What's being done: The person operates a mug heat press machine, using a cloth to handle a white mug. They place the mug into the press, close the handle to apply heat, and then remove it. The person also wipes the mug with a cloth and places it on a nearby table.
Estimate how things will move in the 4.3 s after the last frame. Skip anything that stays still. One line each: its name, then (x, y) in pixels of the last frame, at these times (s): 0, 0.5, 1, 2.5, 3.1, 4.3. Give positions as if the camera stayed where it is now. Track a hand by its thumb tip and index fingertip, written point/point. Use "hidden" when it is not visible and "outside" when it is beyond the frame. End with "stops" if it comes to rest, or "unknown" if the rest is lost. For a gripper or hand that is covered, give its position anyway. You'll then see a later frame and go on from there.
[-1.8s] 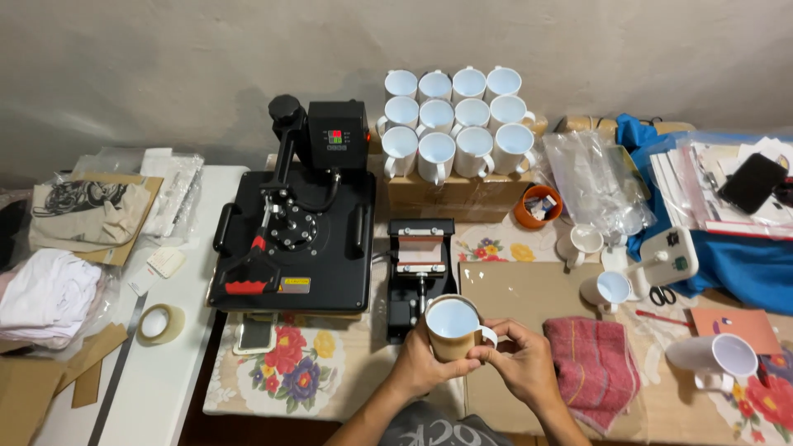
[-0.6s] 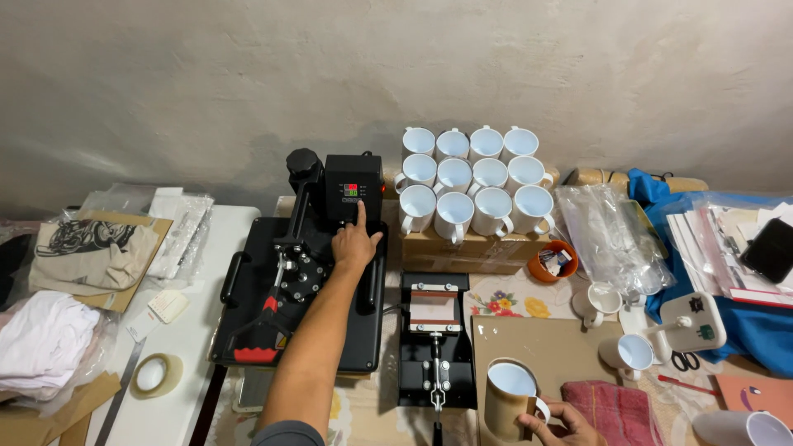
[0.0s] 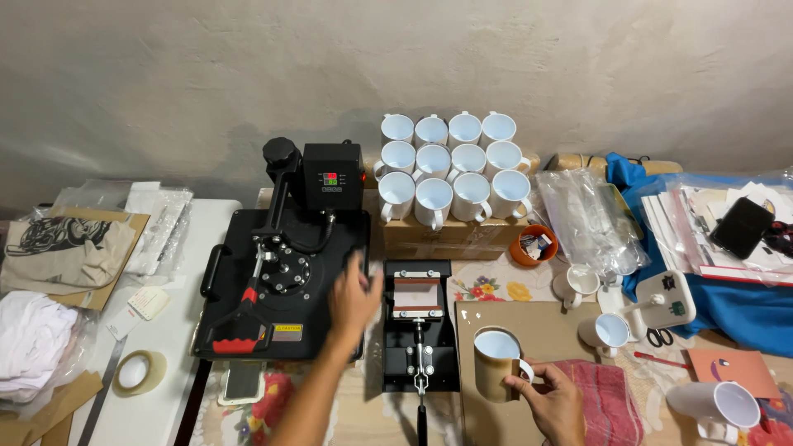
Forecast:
white mug wrapped in brown sheet: (497, 362) (491, 324) (479, 322) (502, 370) (518, 358) (584, 426)
orange cloth: hidden hidden hidden hidden outside (590, 375)
left hand: (380, 273)/(361, 254) (435, 425)/(420, 426) (430, 415)/(425, 424) outside outside (525, 354)/(514, 343)
right hand: (508, 376)/(519, 374) (497, 336)/(508, 325) (485, 339)/(499, 331) (508, 387)/(523, 387) (524, 380)/(537, 380) outside

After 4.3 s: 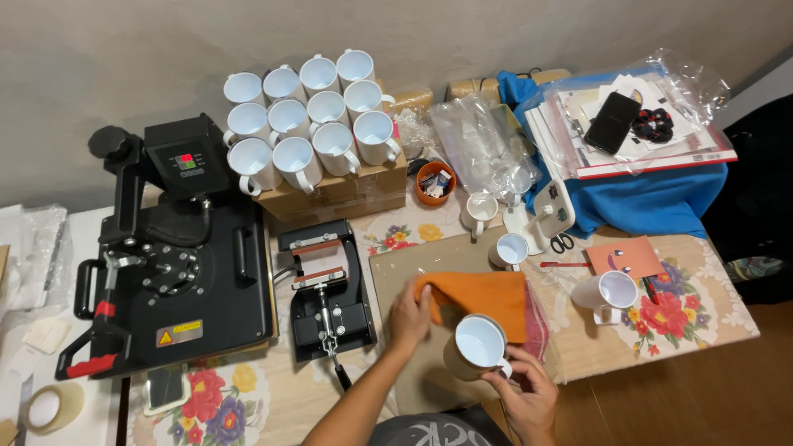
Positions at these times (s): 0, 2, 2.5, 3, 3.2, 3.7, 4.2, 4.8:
white mug wrapped in brown sheet: (476, 347) (440, 289) (426, 278) (397, 274) (384, 269) (366, 259) (360, 251) (360, 250)
orange cloth: (481, 299) (416, 305) stops
right hand: (485, 374)/(499, 371) (455, 314)/(466, 307) (440, 301)/(451, 293) (409, 292)/(420, 288) (395, 288)/(407, 284) (365, 270)/(385, 262) (372, 247)/(364, 246) (367, 254)/(364, 249)

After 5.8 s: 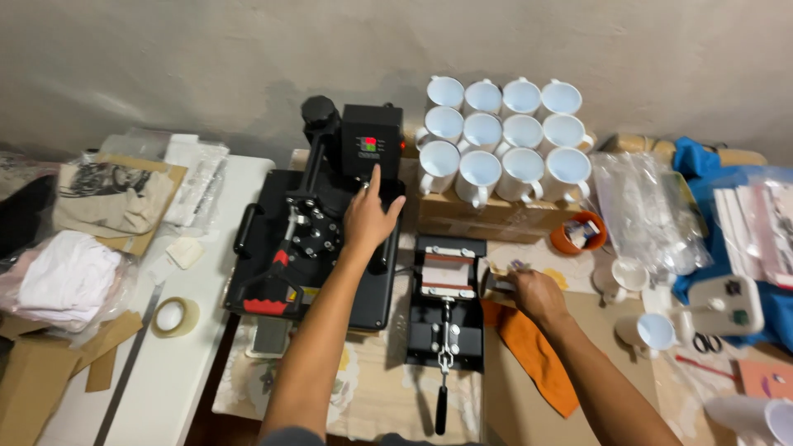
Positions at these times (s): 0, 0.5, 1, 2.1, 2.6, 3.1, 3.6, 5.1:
white mug wrapped in brown sheet: (499, 284) (499, 288) (489, 285) (481, 279) (455, 276) (440, 275) (446, 266) (446, 266)
mug press lever with black grip: (441, 410) (441, 410) (441, 405) (440, 402) (441, 405) (441, 420) (449, 387) (446, 293)
left hand: (401, 204)/(378, 173) (424, 399)/(409, 390) (453, 400)/(446, 403) (454, 402)/(446, 410) (454, 410)/(444, 419) outside/(444, 434) (463, 384)/(450, 363) (458, 284)/(450, 281)
right hand: (517, 292)/(509, 284) (513, 290)/(501, 279) (508, 283)/(500, 280) (488, 280)/(485, 275) (448, 285)/(462, 275) (437, 283)/(437, 265) (492, 279)/(492, 270) (509, 368)/(526, 367)

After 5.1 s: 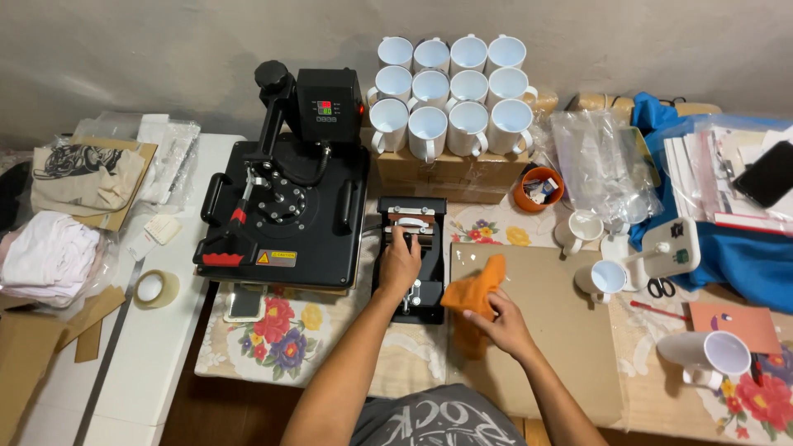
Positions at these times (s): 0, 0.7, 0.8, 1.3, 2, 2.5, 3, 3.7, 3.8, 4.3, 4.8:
orange cloth: (472, 301) (423, 306) (424, 302) (417, 289) stops
right hand: (463, 311)/(479, 309) (416, 303)/(418, 272) (421, 290)/(420, 279) (416, 299)/(415, 286) stops

